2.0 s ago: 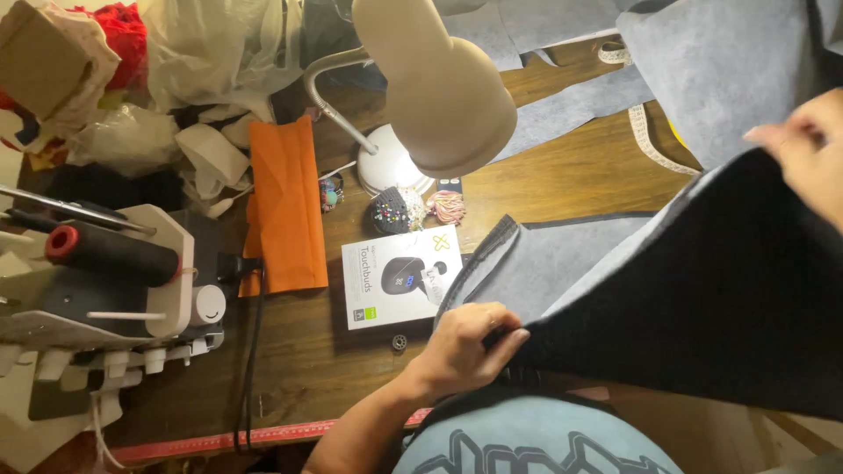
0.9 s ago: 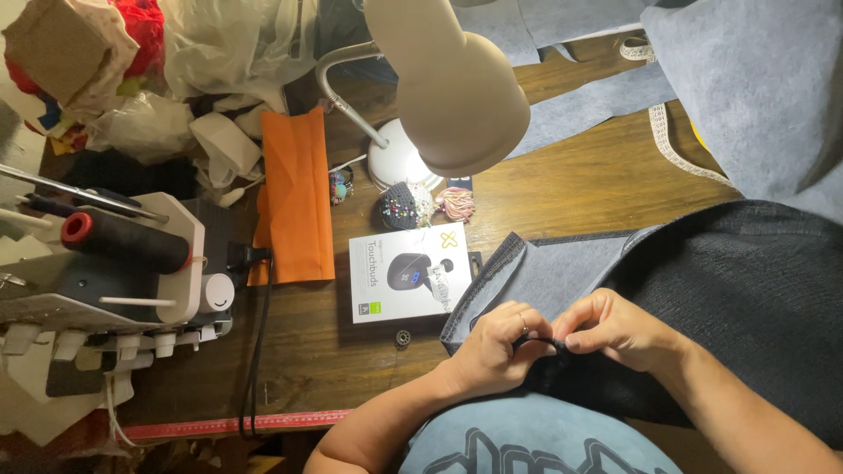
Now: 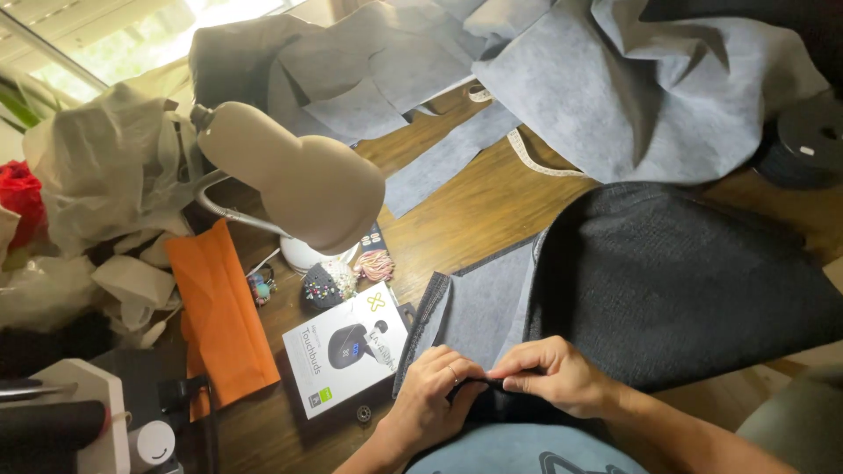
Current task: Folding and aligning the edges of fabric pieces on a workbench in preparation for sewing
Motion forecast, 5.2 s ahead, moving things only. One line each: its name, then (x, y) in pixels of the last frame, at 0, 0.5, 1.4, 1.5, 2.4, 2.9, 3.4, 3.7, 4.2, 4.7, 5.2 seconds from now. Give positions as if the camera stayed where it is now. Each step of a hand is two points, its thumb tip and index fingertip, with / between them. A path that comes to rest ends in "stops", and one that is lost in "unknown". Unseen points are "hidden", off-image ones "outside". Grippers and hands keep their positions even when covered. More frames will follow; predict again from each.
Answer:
black denim piece with pale blue reverse: (632, 290) (642, 298) (547, 298) (549, 297) (552, 342) (554, 291) (562, 293) (563, 296) (569, 294) (572, 297) (576, 302)
left hand: (483, 378)/(480, 378) (483, 376)/(480, 375) (481, 375)/(477, 366) (485, 376)/(481, 366) (466, 364)/(456, 363) (473, 372)/(470, 365) (484, 378)/(473, 354) (475, 386)/(470, 378) (483, 375)/(468, 353) (469, 380)/(461, 374) (473, 364)/(466, 364)
right hand: (501, 387)/(489, 379) (502, 386)/(490, 367) (518, 369)/(505, 358) (517, 372)/(503, 360) (522, 338)/(527, 331) (497, 363)/(495, 363) (498, 375)/(483, 371) (499, 375)/(490, 373) (503, 377)/(475, 352) (500, 369)/(491, 365) (494, 367)/(492, 363)

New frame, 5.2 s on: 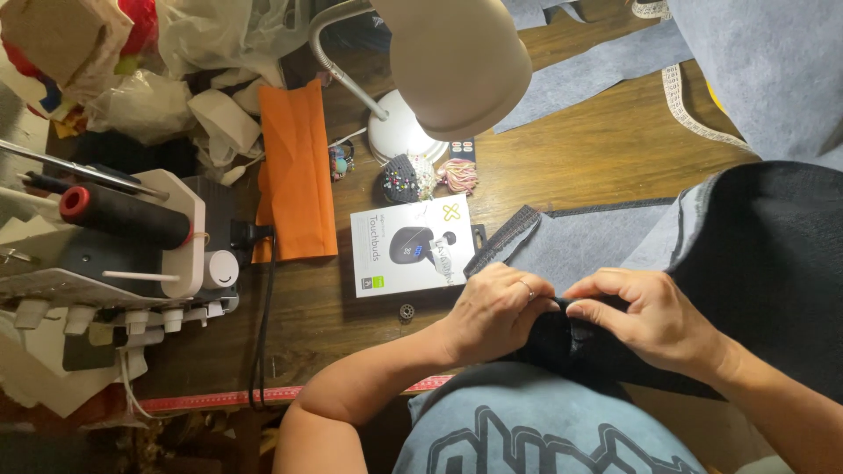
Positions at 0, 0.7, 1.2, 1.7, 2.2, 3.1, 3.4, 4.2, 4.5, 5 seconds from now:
black denim piece with pale blue reverse: (709, 274) (718, 276) (709, 282) (714, 283) (718, 275) (705, 303) (717, 267) (707, 284) stops
left hand: (554, 300)/(546, 296) (540, 301)/(540, 301) (547, 315)/(561, 319) (543, 314)/(541, 312) (547, 294)/(542, 297) (518, 343)/(512, 339) (501, 335)/(496, 332) (525, 316)/(521, 314) (529, 309)/(535, 301) (535, 314)/(523, 285)
right hand: (572, 310)/(570, 306) (574, 322)/(565, 312) (565, 332)/(549, 335) (577, 323)/(564, 319) (589, 321)/(593, 319) unknown

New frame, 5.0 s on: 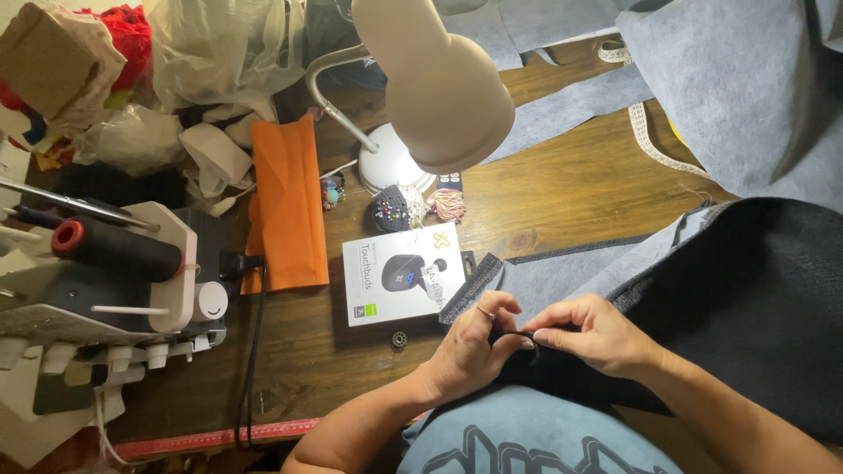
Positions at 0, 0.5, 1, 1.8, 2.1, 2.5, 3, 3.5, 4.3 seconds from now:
black denim piece with pale blue reverse: (685, 305) (684, 306) (684, 312) (785, 335) (805, 329) (801, 322) (772, 304) (756, 300) (750, 315)
left hand: (527, 339)/(515, 310) (525, 341)/(511, 333) (538, 344)/(528, 340) (584, 353)/(568, 346) (603, 352)/(594, 350) (590, 324)/(580, 327) (569, 318)/(561, 320) (573, 334)/(576, 338) (565, 326)/(564, 330)
right hand: (536, 336)/(523, 333) (549, 335)/(539, 333) (551, 347)/(530, 318) (604, 346)/(589, 347) (621, 350)/(605, 352) (623, 330)/(616, 334) (592, 334)/(591, 325) (583, 347)/(581, 342) (578, 334)/(568, 329)

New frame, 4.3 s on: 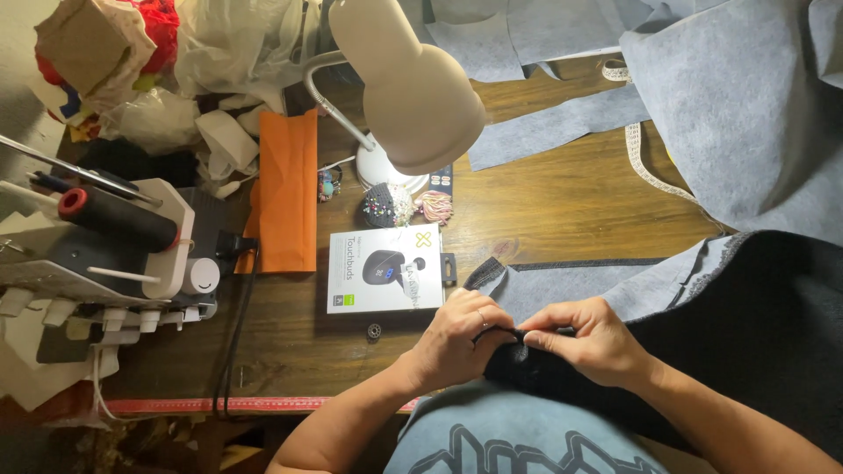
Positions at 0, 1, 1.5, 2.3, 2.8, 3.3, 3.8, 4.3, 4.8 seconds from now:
black denim piece with pale blue reverse: (685, 336) (632, 335) (675, 273) (681, 300) (685, 308) stops
left hand: (510, 328)/(508, 332) (390, 304)/(385, 307) (461, 377)/(456, 370) (503, 344)/(500, 340) (500, 338)/(497, 318) (501, 343)/(491, 338) (504, 346)/(485, 314) (501, 345)/(498, 337) (499, 329)/(495, 325)
right hand: (528, 339)/(520, 334) (674, 280)/(677, 270) (665, 122)/(707, 87) (513, 347)/(509, 343) (511, 344)/(498, 331) (512, 344)/(501, 337) (518, 355)/(499, 336) (522, 350)/(512, 340) (519, 329)/(513, 322)

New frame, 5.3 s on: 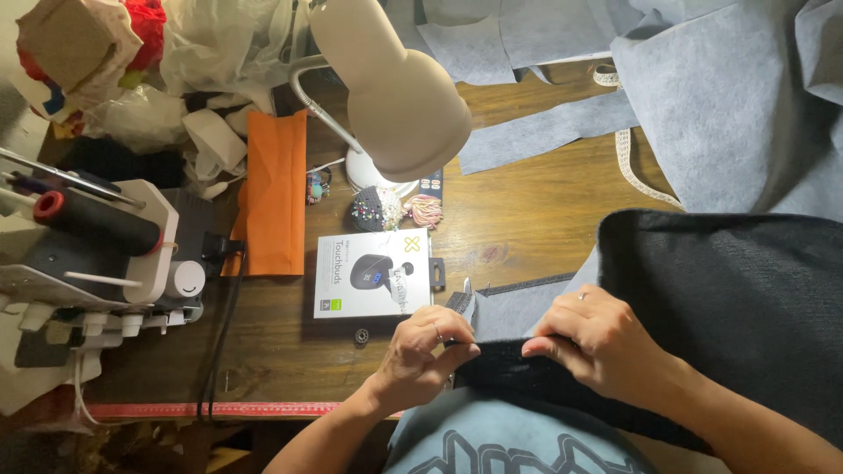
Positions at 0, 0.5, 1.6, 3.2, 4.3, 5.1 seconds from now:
black denim piece with pale blue reverse: (692, 316) (691, 323) (698, 324) (682, 321) (693, 341) (691, 345)
left hand: (482, 348)/(470, 347) (495, 345)/(490, 341) (499, 359)/(492, 346) (476, 331)/(468, 330) (510, 353)/(493, 318) (510, 353)/(480, 321)
right hand: (524, 348)/(539, 347) (511, 351)/(515, 347) (513, 350)/(505, 344) (737, 172)/(712, 171) (517, 356)/(503, 344) (515, 356)/(498, 336)

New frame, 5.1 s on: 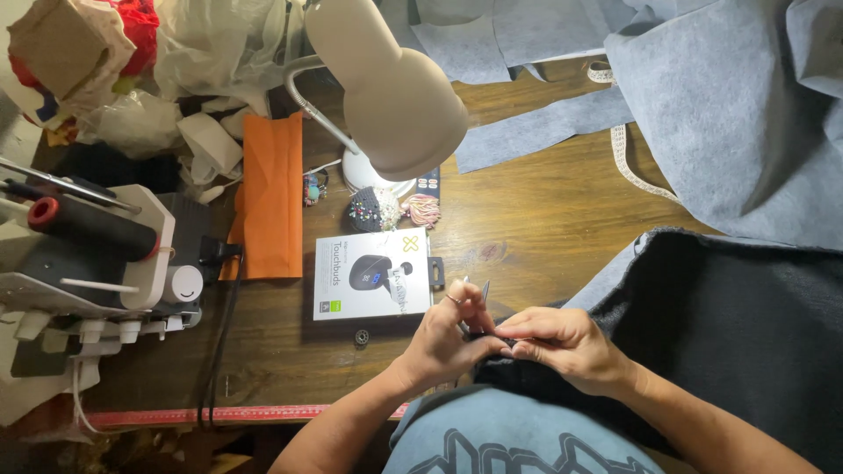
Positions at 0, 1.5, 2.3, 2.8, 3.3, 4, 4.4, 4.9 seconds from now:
black denim piece with pale blue reverse: (692, 340) (642, 330) (647, 318) (662, 306) (722, 219) (694, 309) (688, 306) (648, 279)
left hand: (510, 351)/(480, 319) (543, 230)/(541, 227) (493, 183)/(491, 197) (455, 174)/(459, 188) (523, 212)/(521, 216) (536, 282)/(533, 281) (534, 283)/(518, 256) (498, 239)/(517, 210)
right hand: (516, 353)/(499, 334) (548, 225)/(546, 218) (592, 222)/(589, 210) (705, 202)/(722, 193) unknown

